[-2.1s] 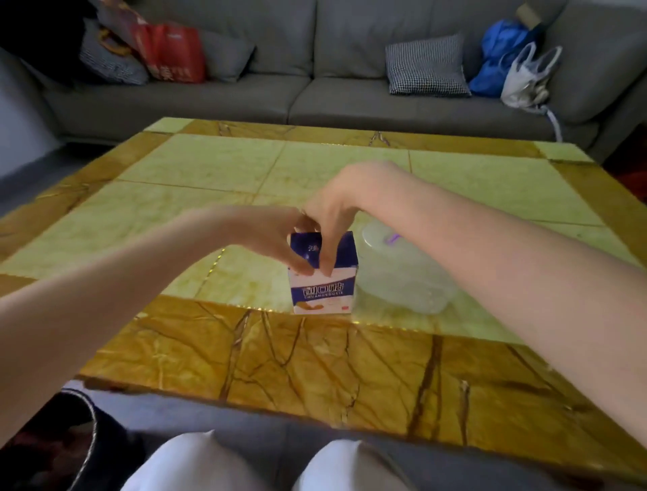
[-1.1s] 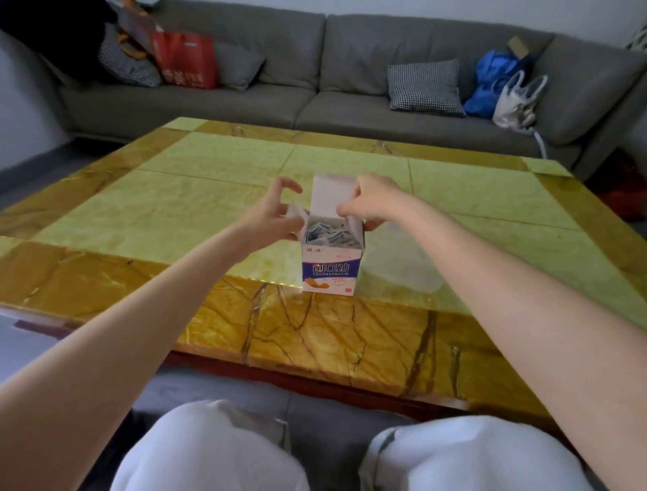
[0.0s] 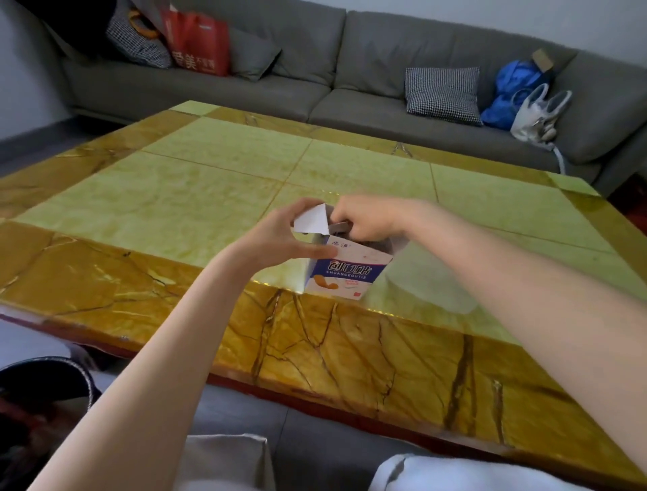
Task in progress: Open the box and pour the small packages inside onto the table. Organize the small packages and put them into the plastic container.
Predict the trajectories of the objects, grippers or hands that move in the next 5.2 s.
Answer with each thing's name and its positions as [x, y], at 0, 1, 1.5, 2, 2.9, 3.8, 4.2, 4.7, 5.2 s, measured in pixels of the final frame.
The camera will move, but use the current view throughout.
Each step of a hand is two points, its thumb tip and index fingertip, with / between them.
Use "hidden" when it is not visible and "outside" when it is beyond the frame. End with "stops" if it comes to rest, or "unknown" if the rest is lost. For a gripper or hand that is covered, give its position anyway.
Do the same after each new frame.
blue and white cardboard box: [346, 263] [279, 193] [299, 194] [295, 203] [298, 196] [279, 204] [288, 221] stops
clear plastic container with purple-handled lid: [430, 278] [430, 278] [430, 278] [430, 278] [430, 278] [430, 278] [430, 278] [430, 278] [442, 265]
pile of small blue and white packets: hidden [340, 259] [322, 284] [322, 284] [322, 284] [322, 284] [322, 284] [340, 282] [348, 283]
left hand: [337, 248]/[329, 205] [281, 217]/[268, 153] [300, 227]/[299, 164] [291, 234]/[293, 173] [296, 233]/[288, 166] [270, 231]/[239, 166] [239, 211]/[207, 164] [329, 300]/[332, 261] [409, 275]/[400, 226]
right hand: [345, 234]/[349, 245] [362, 235]/[361, 221] [311, 253]/[289, 202] [317, 232]/[318, 239] [297, 241]/[291, 221] [344, 220]/[332, 208] [342, 240]/[332, 239] [338, 281]/[336, 256] [438, 283]/[426, 225]

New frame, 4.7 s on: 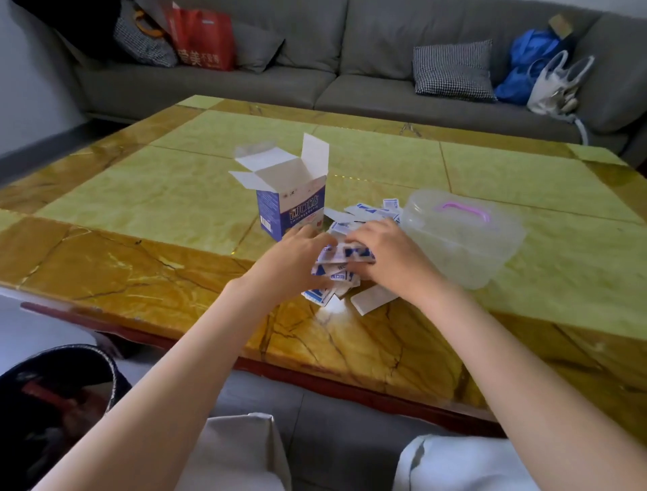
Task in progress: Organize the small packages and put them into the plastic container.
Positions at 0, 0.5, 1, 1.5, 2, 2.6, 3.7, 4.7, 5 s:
clear plastic container with purple-handled lid: [460, 238] [456, 239] [466, 246] [479, 242] [461, 253] [478, 248] stops
pile of small blue and white packets: [344, 258] [360, 268] stops
stack of small blue and white packets: hidden hidden hidden hidden hidden [327, 257] [399, 223] [397, 198] [353, 231]
left hand: [335, 279]/[338, 240] [416, 250]/[405, 201] [435, 248]/[410, 191] [434, 256]/[411, 194] [417, 239]/[412, 197] [319, 276]/[309, 252] [343, 231]/[343, 223] [330, 252]/[333, 249] [333, 243]/[332, 246]
right hand: [344, 259]/[341, 235] [447, 258]/[433, 199] [453, 267]/[440, 201] [525, 195]/[550, 165] [480, 215]/[474, 215] [358, 261]/[336, 238] [392, 212]/[374, 225] [391, 202]/[378, 220] [362, 240]/[361, 245]

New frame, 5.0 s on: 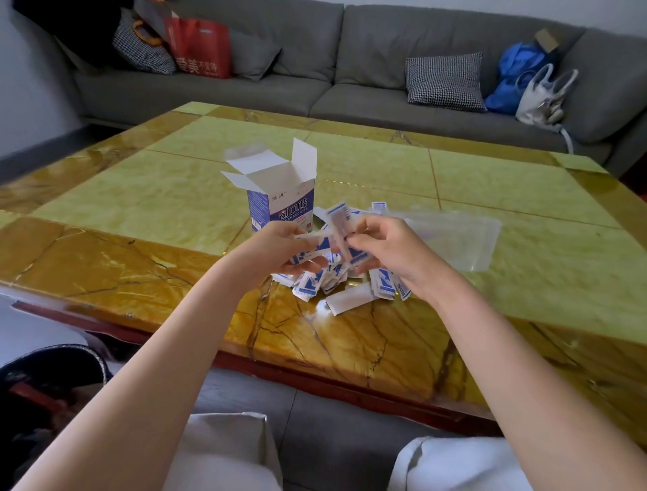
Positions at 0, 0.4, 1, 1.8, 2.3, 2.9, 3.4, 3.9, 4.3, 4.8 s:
stack of small blue and white packets: [339, 231] [348, 229] [336, 224] [344, 249] [344, 240] [340, 236] [341, 238] [350, 263] [377, 292] [395, 297]
left hand: [320, 242]/[319, 245] [326, 220]/[339, 235] [312, 239]/[315, 225] [298, 249]/[289, 237] [285, 237]/[280, 228] [319, 238]/[322, 238] [332, 240]/[340, 259] [344, 274]/[344, 252] [355, 298]/[344, 288] [367, 286]/[372, 279]
right hand: [347, 239]/[345, 243] [349, 231]/[350, 232] [352, 223]/[351, 225] [347, 254]/[346, 256] [354, 242]/[353, 244] [351, 235]/[344, 230] [344, 237]/[330, 226] [372, 249]/[360, 254] [389, 298]/[395, 290] [419, 294]/[407, 293]

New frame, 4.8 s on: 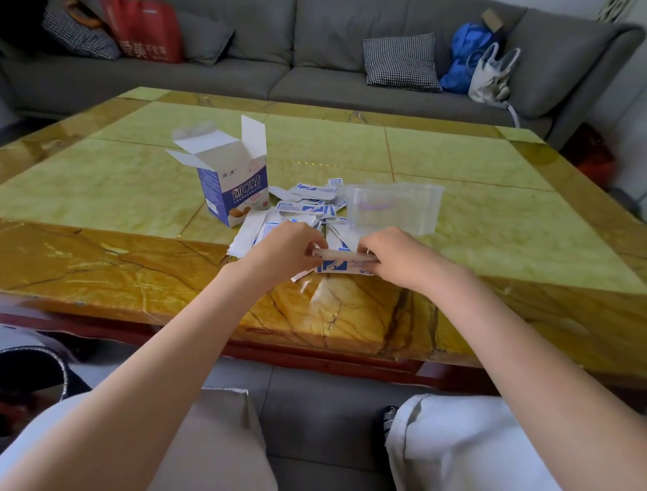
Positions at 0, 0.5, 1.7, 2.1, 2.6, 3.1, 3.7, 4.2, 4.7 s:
stack of small blue and white packets: [346, 261] [347, 263] [365, 223] [414, 212] [416, 229] stops
left hand: [321, 255]/[327, 249] [319, 251]/[321, 255] [334, 218]/[338, 221] [367, 205]/[368, 210] [386, 201]/[386, 203] [386, 195]/[388, 198] [347, 184]/[356, 181] [292, 246]/[273, 210] [296, 219]/[294, 208]
right hand: [370, 258]/[360, 259] [370, 250]/[360, 252] [380, 213]/[361, 215] [414, 213]/[400, 209] [416, 225]/[403, 228] [393, 206]/[398, 225] [364, 174]/[355, 184] [352, 235]/[343, 228] [345, 228]/[344, 226]

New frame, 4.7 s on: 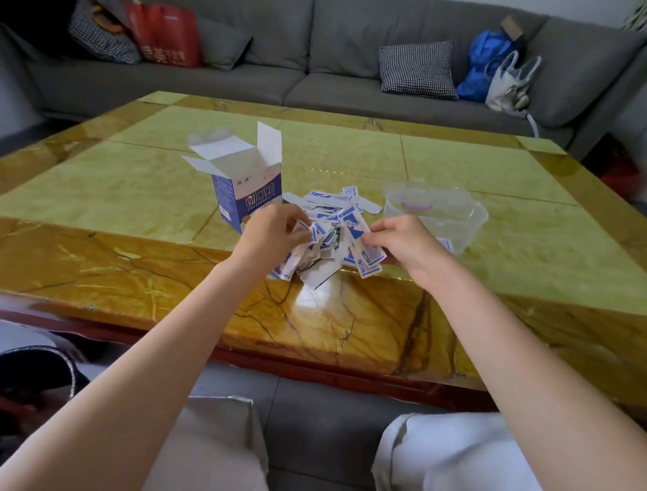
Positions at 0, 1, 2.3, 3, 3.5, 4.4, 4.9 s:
stack of small blue and white packets: [360, 238] [363, 216] [347, 288] [355, 230] [343, 225] [359, 205] [345, 217]
left hand: [310, 229]/[308, 217] [301, 208]/[300, 206] [335, 279]/[336, 258] [306, 219]/[296, 220] [319, 212]/[316, 213] [344, 230]/[336, 235] [330, 235]/[335, 236]
right hand: [360, 239]/[359, 238] [364, 209]/[360, 213] [350, 285]/[340, 277] [362, 229]/[353, 229] [344, 229]/[339, 224] [359, 203]/[356, 201] [349, 212]/[341, 203]

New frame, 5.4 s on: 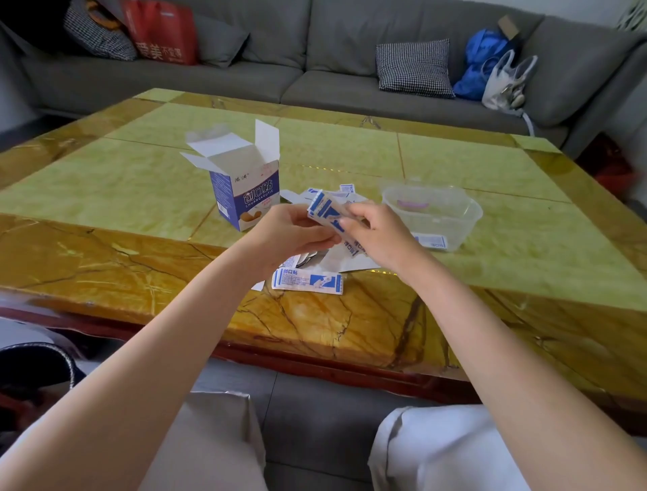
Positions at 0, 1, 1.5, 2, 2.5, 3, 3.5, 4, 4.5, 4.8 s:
stack of small blue and white packets: [336, 218] [354, 239] [359, 222] [365, 225] [379, 265] [389, 263] [388, 265] [414, 220] [423, 224] [419, 233]
left hand: [334, 231]/[341, 222] [333, 241]/[329, 240] [336, 220]/[328, 215] [347, 231]/[356, 226] [364, 260]/[360, 253] [359, 248]/[365, 244] [358, 250]/[365, 245] [379, 217]/[382, 210] [397, 198]/[399, 201] [408, 208]/[397, 220]
right hand: [340, 216]/[328, 216] [351, 238]/[346, 229] [364, 222]/[368, 207] [372, 221]/[360, 224] [390, 274]/[393, 261] [424, 261]/[404, 261] [422, 261]/[395, 255] [442, 218]/[418, 207] [443, 216]/[431, 214] [431, 231]/[431, 224]

